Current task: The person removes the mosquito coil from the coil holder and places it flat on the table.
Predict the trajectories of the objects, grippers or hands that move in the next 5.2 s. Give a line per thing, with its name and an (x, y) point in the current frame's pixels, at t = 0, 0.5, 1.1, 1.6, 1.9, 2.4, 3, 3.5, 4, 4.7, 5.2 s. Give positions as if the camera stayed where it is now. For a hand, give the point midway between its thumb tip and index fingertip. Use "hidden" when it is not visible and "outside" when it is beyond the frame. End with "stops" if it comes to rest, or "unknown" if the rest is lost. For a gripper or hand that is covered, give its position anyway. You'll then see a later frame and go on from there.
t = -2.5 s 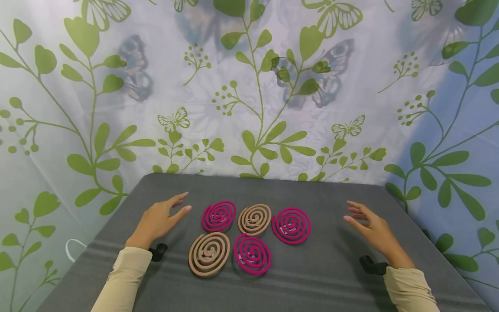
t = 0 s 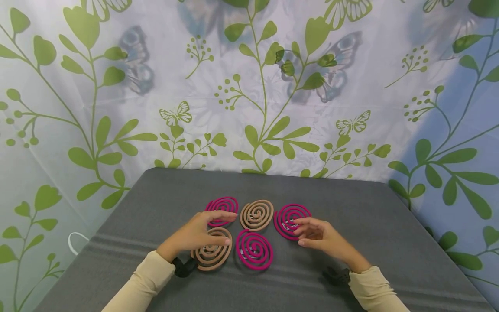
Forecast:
pink mosquito coil: (255, 250) (255, 250) (255, 250) (255, 250) (254, 250) (255, 250) (261, 236) (269, 230) (286, 224) (313, 220) (325, 221)
left hand: (237, 230) (244, 236) (246, 238) (247, 242) (247, 245) (246, 243) (250, 231) (258, 226) (274, 221) (303, 219) (317, 220)
right hand: (300, 233) (291, 241) (283, 247) (278, 250) (276, 252) (276, 251) (280, 235) (287, 230) (304, 223) (331, 219) (343, 219)

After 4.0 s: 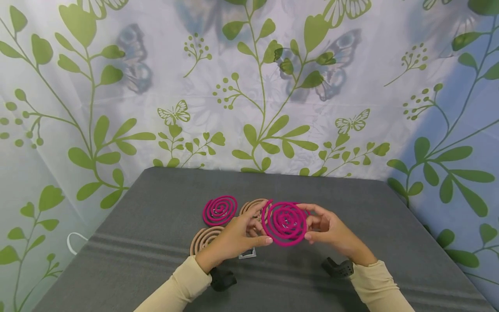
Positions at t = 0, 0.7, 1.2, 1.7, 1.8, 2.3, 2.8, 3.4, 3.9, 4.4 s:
pink mosquito coil: (285, 224) (312, 220) (324, 220) (334, 220) (336, 221) (340, 225) (339, 226) (337, 227) (335, 226) (332, 227)
left hand: (273, 221) (302, 218) (315, 219) (326, 221) (328, 221) (331, 226) (332, 233) (333, 236) (333, 236) (337, 240)
right hand: (303, 222) (330, 218) (342, 218) (352, 220) (354, 221) (356, 226) stops

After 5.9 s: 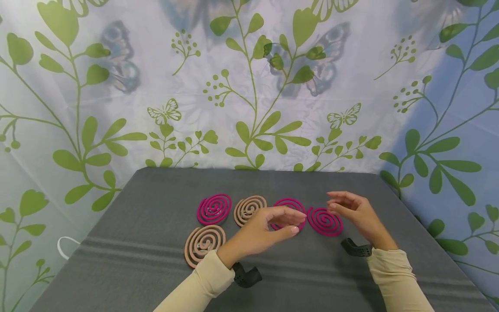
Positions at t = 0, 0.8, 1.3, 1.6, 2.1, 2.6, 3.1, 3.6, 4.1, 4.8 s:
left hand: (306, 224) (250, 215) (225, 214) (218, 219) (204, 223) (195, 225) (193, 230) (193, 239) stops
right hand: (332, 203) (316, 207) (302, 214) (294, 218) (281, 227) (268, 233) (257, 238) (248, 240) (240, 240) (230, 240)

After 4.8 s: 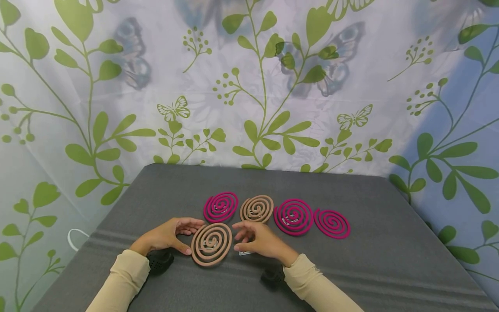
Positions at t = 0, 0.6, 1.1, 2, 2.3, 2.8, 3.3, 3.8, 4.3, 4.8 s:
beige mosquito coil: (211, 244) (212, 244) (212, 243) (215, 235) (221, 228) (235, 221) (253, 222) (268, 223) (286, 226) (300, 228)
left hand: (202, 238) (202, 238) (201, 236) (203, 227) (207, 222) (220, 216) (238, 219) (251, 219) (270, 221) (287, 225)
right hand: (237, 239) (232, 239) (233, 240) (237, 230) (243, 223) (257, 215) (275, 217) (287, 221) (304, 223) (320, 225)

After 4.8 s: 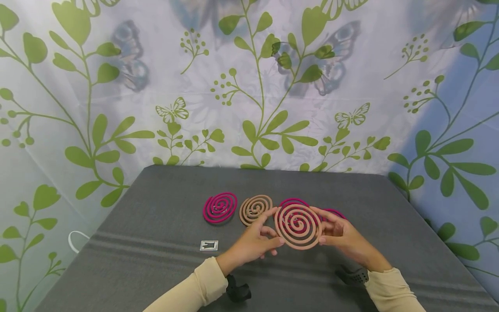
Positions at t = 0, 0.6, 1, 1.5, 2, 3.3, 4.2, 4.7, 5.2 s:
beige mosquito coil: (299, 226) (318, 225) (330, 224) (339, 225) (348, 224) (360, 220) (364, 220) (368, 221) (369, 221)
left hand: (285, 223) (305, 222) (317, 222) (328, 223) (337, 222) (349, 217) (352, 221) (357, 222) (356, 223)
right hand: (318, 223) (339, 221) (349, 223) (359, 225) (368, 226) (380, 227) (386, 227) (389, 229) (392, 227)

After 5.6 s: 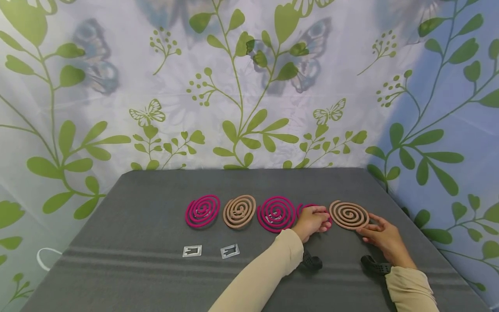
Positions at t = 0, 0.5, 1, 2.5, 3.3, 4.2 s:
left hand: (333, 214) (342, 225) (344, 224) (293, 215) (270, 202) (264, 207)
right hand: (369, 222) (371, 225) (367, 214) (320, 211) (303, 209) (293, 213)

